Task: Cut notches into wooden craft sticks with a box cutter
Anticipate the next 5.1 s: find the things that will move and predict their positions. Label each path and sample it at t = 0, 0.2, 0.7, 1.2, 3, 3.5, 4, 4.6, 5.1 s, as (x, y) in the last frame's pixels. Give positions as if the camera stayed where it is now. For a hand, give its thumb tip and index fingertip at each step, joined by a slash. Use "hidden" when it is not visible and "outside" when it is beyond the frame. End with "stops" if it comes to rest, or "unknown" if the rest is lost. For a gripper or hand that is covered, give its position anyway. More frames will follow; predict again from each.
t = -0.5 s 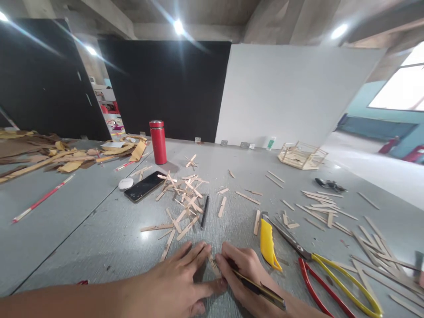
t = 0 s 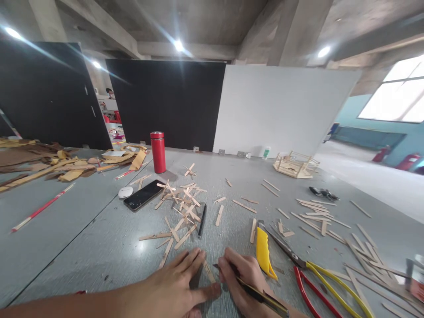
yellow box cutter: (264, 252) (264, 252) (264, 252) (235, 252) (258, 267) (255, 273) (261, 280) (259, 271) (256, 283)
black and yellow pencil: (255, 292) (250, 291) (230, 215) stops
left hand: outside/(221, 288) (200, 311)/(219, 284) (202, 310)/(221, 283) (200, 304)/(221, 281) (210, 315)/(225, 281) (212, 314)/(222, 274) (206, 310)/(223, 268) (210, 311)/(221, 276) (209, 310)/(221, 273)
right hand: (219, 259)/(229, 281) (217, 258)/(222, 271) (264, 233)/(245, 224) (247, 235)/(233, 233) (213, 256)/(221, 271) (214, 259)/(218, 273) (213, 256)/(227, 277) (212, 253)/(225, 274) (211, 255)/(224, 274)

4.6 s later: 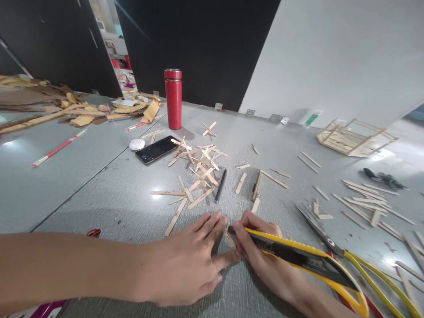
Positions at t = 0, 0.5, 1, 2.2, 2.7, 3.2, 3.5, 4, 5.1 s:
yellow box cutter: (298, 259) (293, 270) (300, 264) (298, 266) (301, 255) (296, 253) (294, 260) (299, 264) (298, 260)
left hand: (225, 277)/(241, 247) (224, 276)/(242, 244) (220, 273)/(240, 246) (222, 276)/(243, 245) (220, 276)/(247, 244) (220, 276)/(247, 243) (218, 272)/(247, 245) (217, 273)/(247, 245) (221, 280)/(239, 253)
right hand: (234, 223)/(246, 246) (232, 225)/(245, 247) (234, 226)/(246, 247) (235, 225)/(246, 246) (235, 222)/(244, 242) (233, 223)/(241, 241) (231, 223)/(241, 241) (234, 225)/(245, 246) (234, 227)/(236, 230)

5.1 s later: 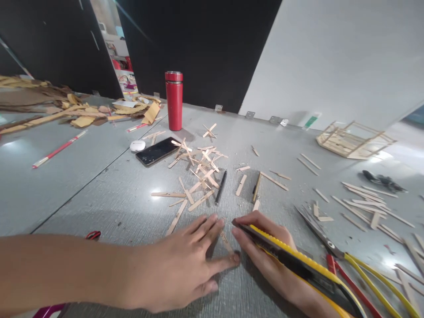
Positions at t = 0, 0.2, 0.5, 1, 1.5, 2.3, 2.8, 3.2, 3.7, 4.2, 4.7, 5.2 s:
yellow box cutter: (298, 263) (292, 259) (291, 265) (285, 267) (286, 264) (295, 247) (295, 250) (295, 252) (295, 255) (292, 253) (289, 259) (298, 261)
marked wooden craft stick: (227, 244) (226, 243) (225, 242) (225, 243) (226, 238) (230, 237) (227, 236) (227, 234) (230, 238) (230, 238) (229, 236) (228, 236)
left hand: (222, 283)/(239, 255) (217, 287)/(236, 258) (217, 282)/(240, 252) (216, 281)/(237, 252) (219, 275)/(234, 252) (224, 270)/(243, 251) (225, 265)/(235, 246) (226, 264)/(241, 243) (224, 267)/(252, 248) (221, 271)/(249, 255) (229, 274)/(242, 250) (228, 267)/(241, 249)
right hand: (234, 229)/(237, 232) (245, 225)/(231, 229) (244, 233)/(234, 239) (239, 237)/(232, 240) (225, 232)/(236, 244) (232, 222)/(243, 241) unknown

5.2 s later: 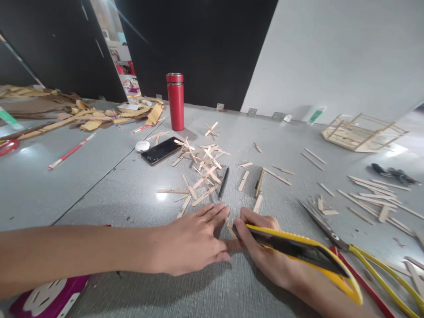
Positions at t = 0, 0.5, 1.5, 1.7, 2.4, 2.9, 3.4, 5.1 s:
yellow box cutter: (299, 251) (307, 238) (309, 255) (312, 253) (312, 252) (311, 252) (284, 247) (264, 250)
marked wooden craft stick: (231, 229) (227, 247) (242, 233) (244, 233) (246, 234) (244, 232) (236, 205) (238, 209)
left hand: (231, 258)/(244, 241) (207, 244)/(226, 236) (233, 226)/(232, 236) (239, 227)/(239, 237) (243, 230)/(237, 244) (244, 234)/(235, 250) (231, 212)/(221, 230) (230, 215)/(224, 230)
right hand: (237, 221)/(246, 237) (239, 210)/(252, 232) (251, 215)/(254, 250) (255, 212)/(256, 249) (259, 213)/(258, 249) (258, 210)/(257, 243) (253, 207)/(256, 215) (352, 252)/(353, 268)

